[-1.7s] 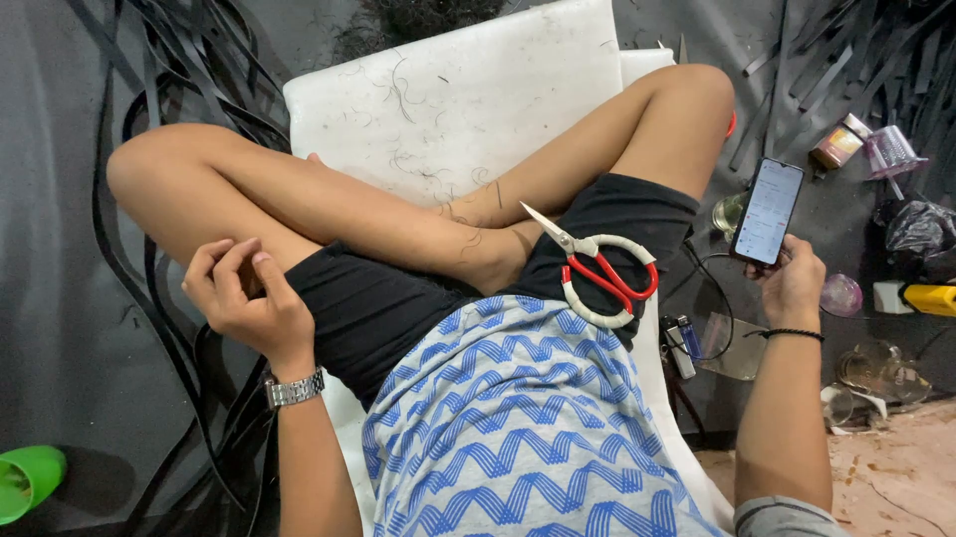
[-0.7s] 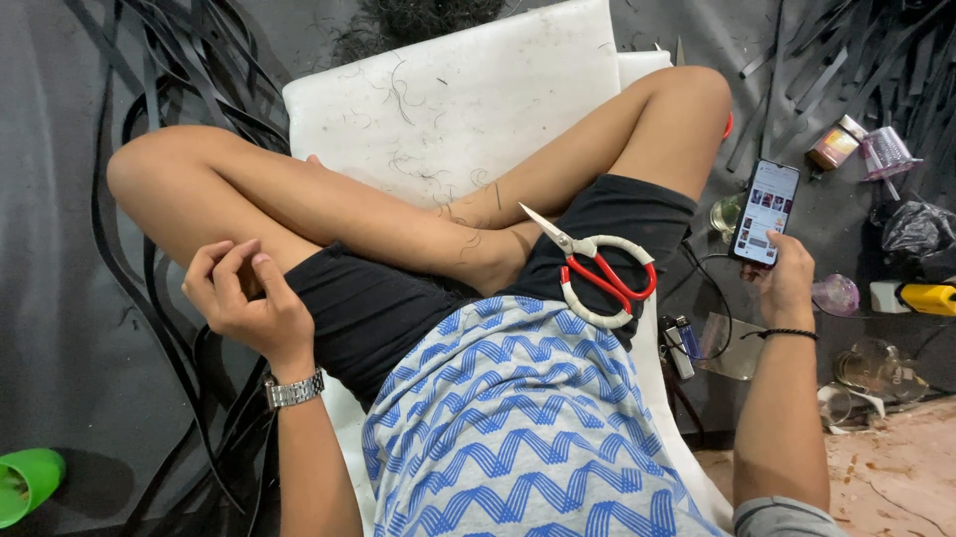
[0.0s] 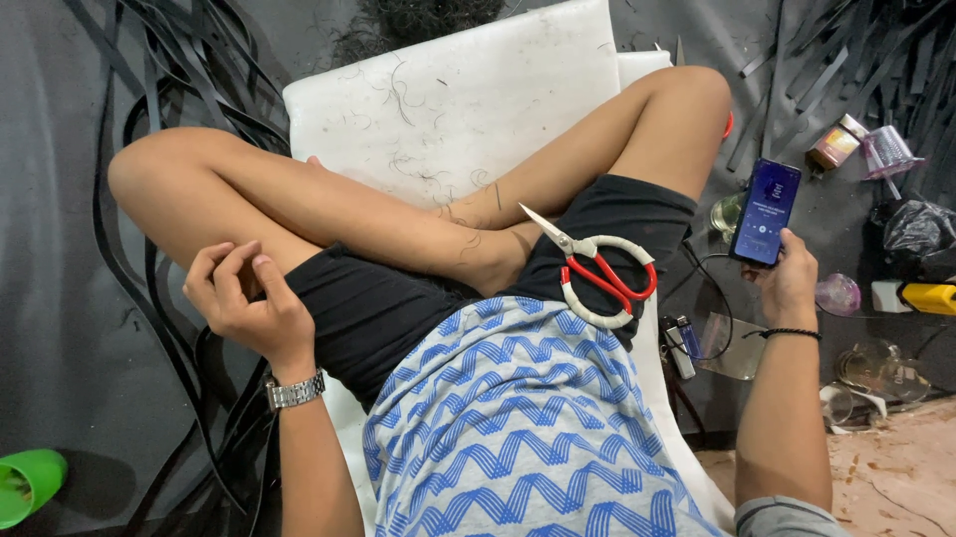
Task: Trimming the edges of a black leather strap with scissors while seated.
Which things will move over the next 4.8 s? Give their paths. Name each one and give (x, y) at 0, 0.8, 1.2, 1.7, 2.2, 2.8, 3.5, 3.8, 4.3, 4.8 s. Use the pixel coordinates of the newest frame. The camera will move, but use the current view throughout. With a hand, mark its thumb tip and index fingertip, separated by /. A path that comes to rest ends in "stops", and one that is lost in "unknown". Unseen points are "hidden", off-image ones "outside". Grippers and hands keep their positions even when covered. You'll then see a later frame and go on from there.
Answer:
left hand: (253, 260)/(256, 246) (253, 262)/(255, 245) (253, 260)/(257, 245) (251, 261)/(256, 245) (253, 259)/(257, 245) (255, 260)/(258, 246) (396, 241)/(342, 188) (470, 270)/(464, 215) (460, 249)/(466, 221) (462, 252)/(461, 219)
right hand: (785, 232)/(770, 234) (777, 228)/(769, 237) (785, 231)/(771, 240) (753, 244)/(757, 241) (782, 247)/(772, 244) (785, 247)/(772, 243) (832, 251)/(814, 248) (832, 253)/(818, 249) (784, 241)/(777, 244) (779, 244)/(778, 244)

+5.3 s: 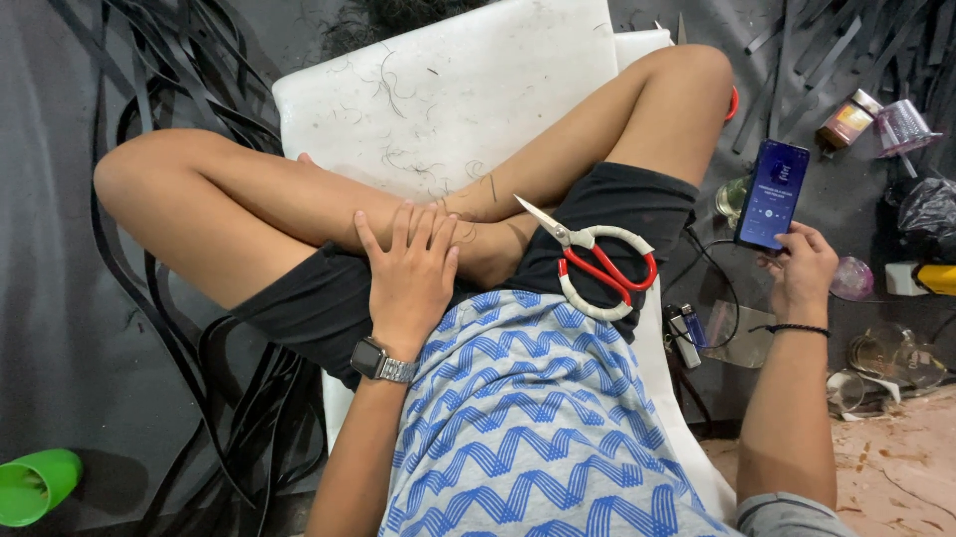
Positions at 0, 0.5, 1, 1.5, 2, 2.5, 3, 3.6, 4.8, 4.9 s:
right hand: (779, 239)/(781, 229) (790, 221)/(791, 217) (780, 215)/(788, 208) (779, 206)/(791, 202) (777, 217)/(791, 202) (776, 216)/(793, 200) (782, 211)/(791, 203) (772, 198)/(794, 201) (821, 219)/(806, 224) (850, 223)/(836, 226)

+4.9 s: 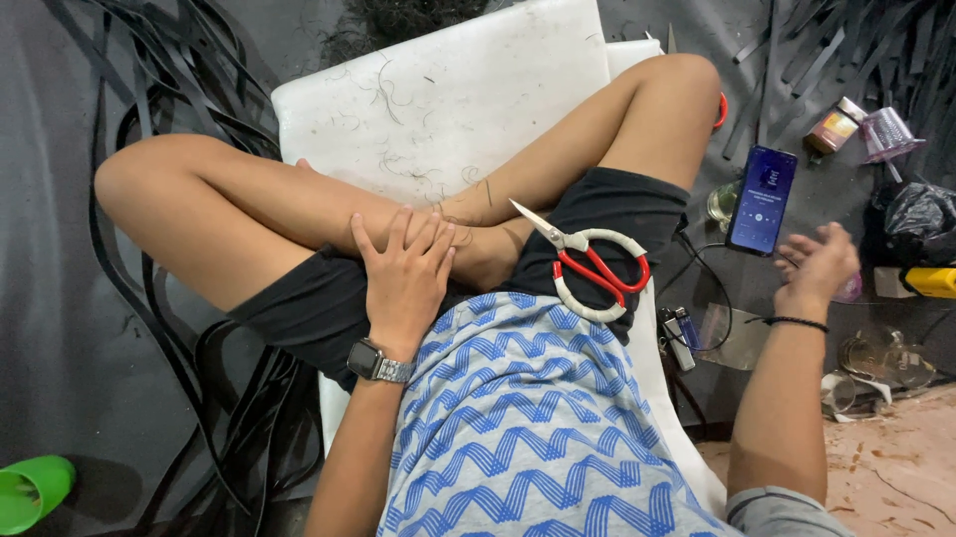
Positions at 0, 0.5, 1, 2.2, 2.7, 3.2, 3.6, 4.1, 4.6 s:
scissors with red handles wrapped in white tape: (578, 254) (578, 254) (575, 254) (584, 184) (582, 184) (583, 183) (583, 183) (588, 188) (536, 275)
left hand: (456, 250)/(454, 224) (458, 257)/(455, 236) (435, 203)/(426, 153) (418, 147)/(449, 133) (459, 207)/(449, 202) (489, 219)/(457, 199) (441, 166)/(453, 127) (420, 157)/(444, 116) (370, 243)/(381, 234)
right hand: (835, 227)/(822, 229) (890, 217)/(896, 211) (579, 260)/(594, 238) (570, 198)/(587, 158) (573, 197)/(589, 159) (575, 196)/(590, 157) (576, 195)/(590, 156) (583, 201)/(595, 164) (526, 327)/(530, 243)

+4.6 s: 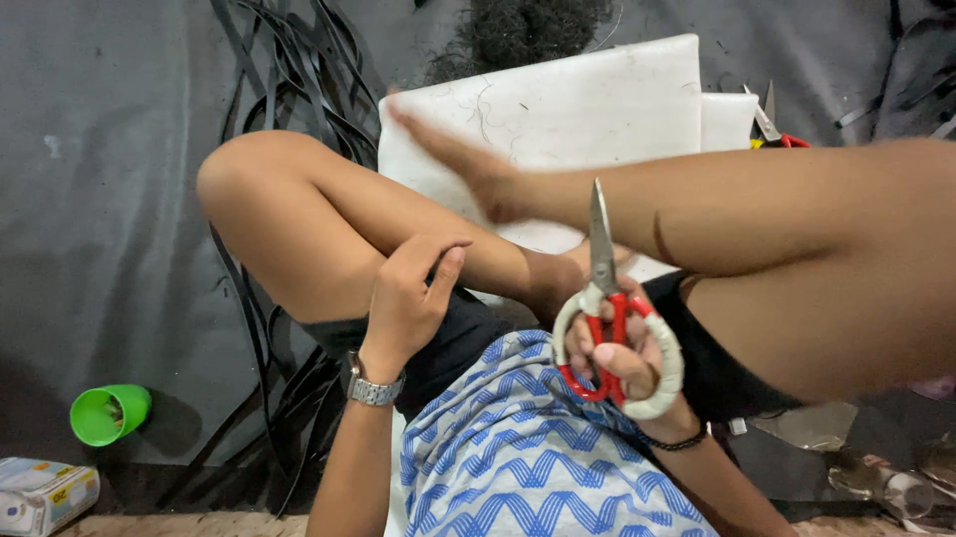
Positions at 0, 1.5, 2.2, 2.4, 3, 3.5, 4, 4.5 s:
scissors with red handles wrapped in white tape: (608, 306) (624, 271) (612, 261) (607, 251) (606, 237) (614, 235) (642, 256) (653, 275)
long black leather strap: hidden hidden hidden hidden hidden hidden (309, 253) (248, 281)
left hand: (462, 250)/(472, 243) (497, 228)/(509, 195) (442, 236)/(430, 195) (451, 232)/(443, 194) (460, 240)/(415, 192) (354, 279)/(336, 281) (317, 277)/(316, 278) (229, 281)/(228, 235)
right hand: (593, 354)/(610, 274) (609, 272)/(614, 248) (593, 261)/(598, 226) (593, 249)/(594, 219) (603, 230)/(589, 212) (601, 228)/(593, 218) (621, 243)/(621, 227) (650, 288)/(659, 259)

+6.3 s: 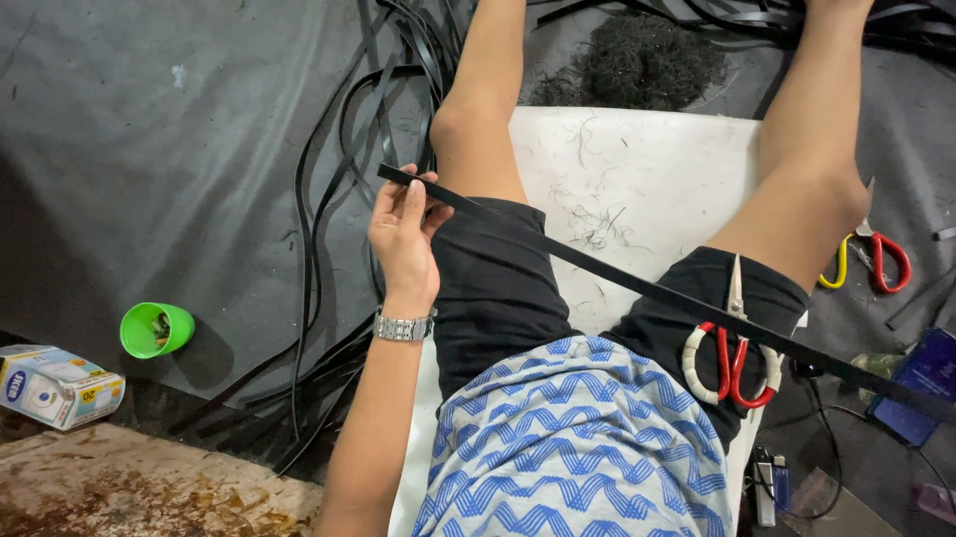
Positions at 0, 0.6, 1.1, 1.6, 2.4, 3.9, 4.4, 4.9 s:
scissors with red handles wrapped in white tape: (733, 333) (733, 333) (733, 333) (733, 333) (733, 333) (628, 402) stops
long black leather strap: (665, 295) (663, 363) (447, 252) (437, 145) (566, 202) (543, 240) (542, 238) (554, 236)
left hand: (417, 185)/(413, 171) (399, 203)/(451, 197) (249, 185)/(266, 182) (434, 190)/(429, 175) (608, 325)/(606, 309) (575, 343)/(565, 318) (574, 343)/(563, 318) (587, 358)/(578, 333)

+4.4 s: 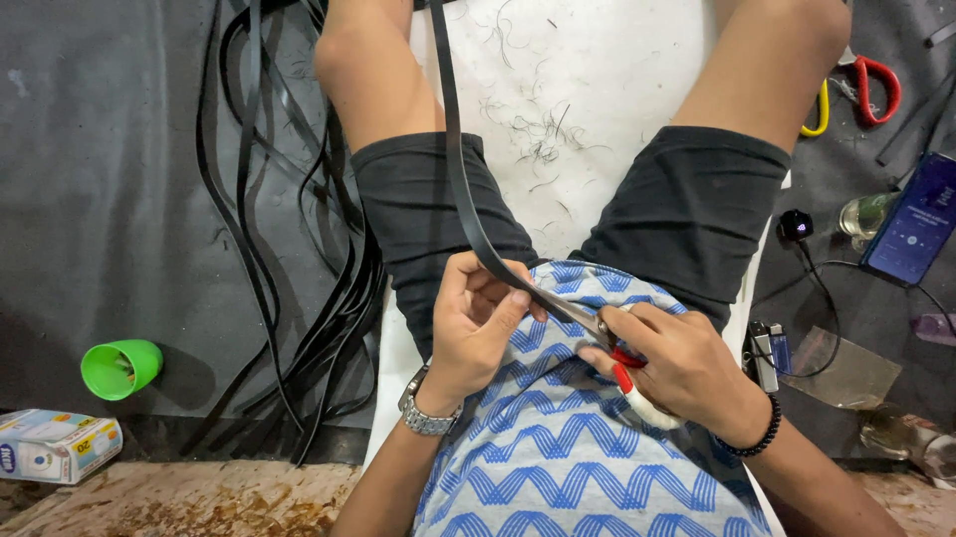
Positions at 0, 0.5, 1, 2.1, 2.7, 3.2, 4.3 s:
long black leather strap: (459, 179) (473, 173) (495, 175) (479, 191) (463, 200) (464, 202) (482, 201)
left hand: (526, 292)/(508, 267) (543, 305)/(528, 280) (569, 319)/(552, 291) (535, 302)/(526, 278) (515, 286)/(513, 271) (521, 289)/(519, 280) (526, 298)/(527, 279)
right hand: (590, 351)/(598, 321) (592, 353)/(601, 320) (587, 340)/(588, 310) (595, 351)/(590, 326) (604, 357)/(597, 332) (603, 358)/(600, 329) (612, 348)/(607, 325)

